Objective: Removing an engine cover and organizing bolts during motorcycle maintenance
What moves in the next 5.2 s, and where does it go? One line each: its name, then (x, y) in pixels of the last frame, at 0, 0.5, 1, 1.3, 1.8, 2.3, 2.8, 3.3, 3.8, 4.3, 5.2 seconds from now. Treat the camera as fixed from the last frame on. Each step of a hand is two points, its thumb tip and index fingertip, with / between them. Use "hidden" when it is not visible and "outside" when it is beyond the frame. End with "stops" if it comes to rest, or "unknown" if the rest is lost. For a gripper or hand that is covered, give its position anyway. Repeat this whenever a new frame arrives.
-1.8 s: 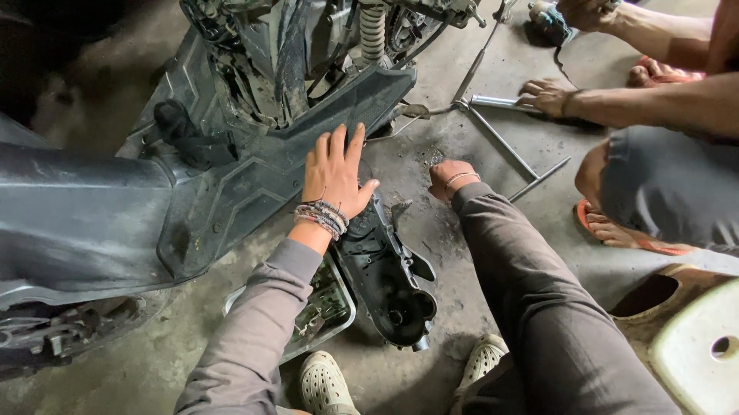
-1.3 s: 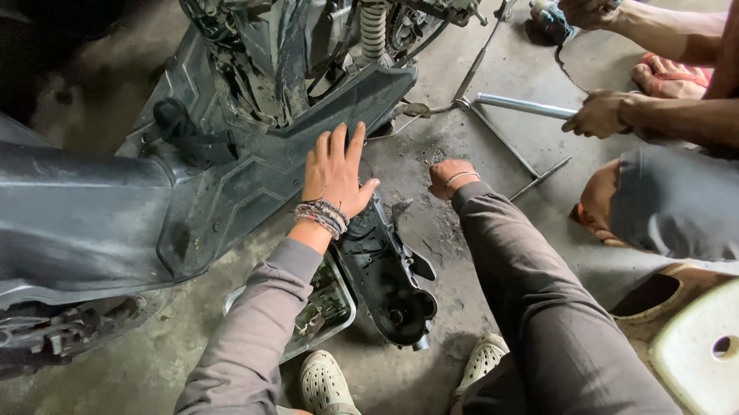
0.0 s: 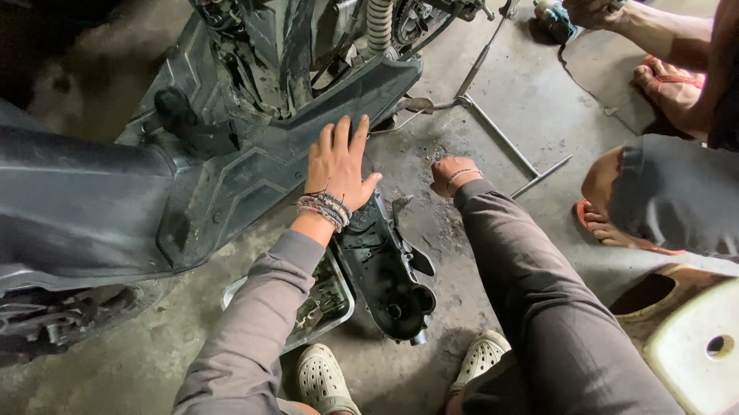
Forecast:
left hand: (376, 175)/(364, 116) (375, 175)/(362, 117) (374, 176)/(362, 118) (374, 176)/(362, 118) (376, 175)/(363, 117) (377, 175)/(364, 117) (377, 176)/(365, 117) (377, 174)/(365, 118) (377, 173)/(368, 118) (376, 173)/(368, 119) (359, 165)/(367, 138)
right hand: (434, 187)/(444, 181) (434, 187)/(444, 182) (433, 191)/(444, 184) (434, 189)/(444, 182) (433, 187)/(444, 183) (438, 185)/(449, 179) (439, 186)/(449, 180) (440, 188)/(449, 180) (428, 76)/(425, 82) (399, 118)/(431, 91) (469, 241)/(480, 233)

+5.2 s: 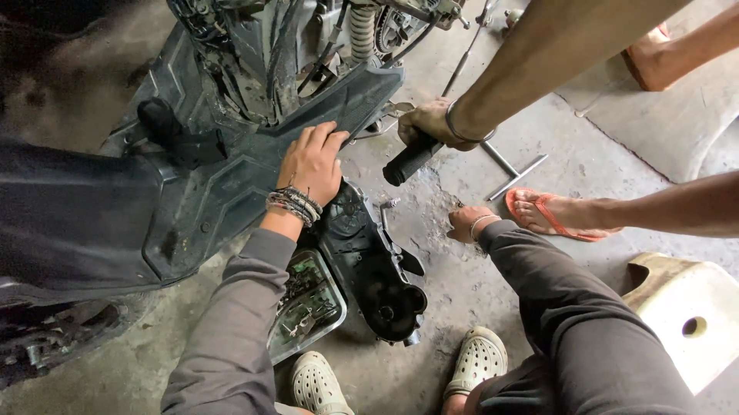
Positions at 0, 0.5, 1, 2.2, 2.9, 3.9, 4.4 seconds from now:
right hand: (449, 235)/(459, 227) (446, 233)/(456, 225) (442, 231)/(452, 224) (433, 229)/(441, 218) stops

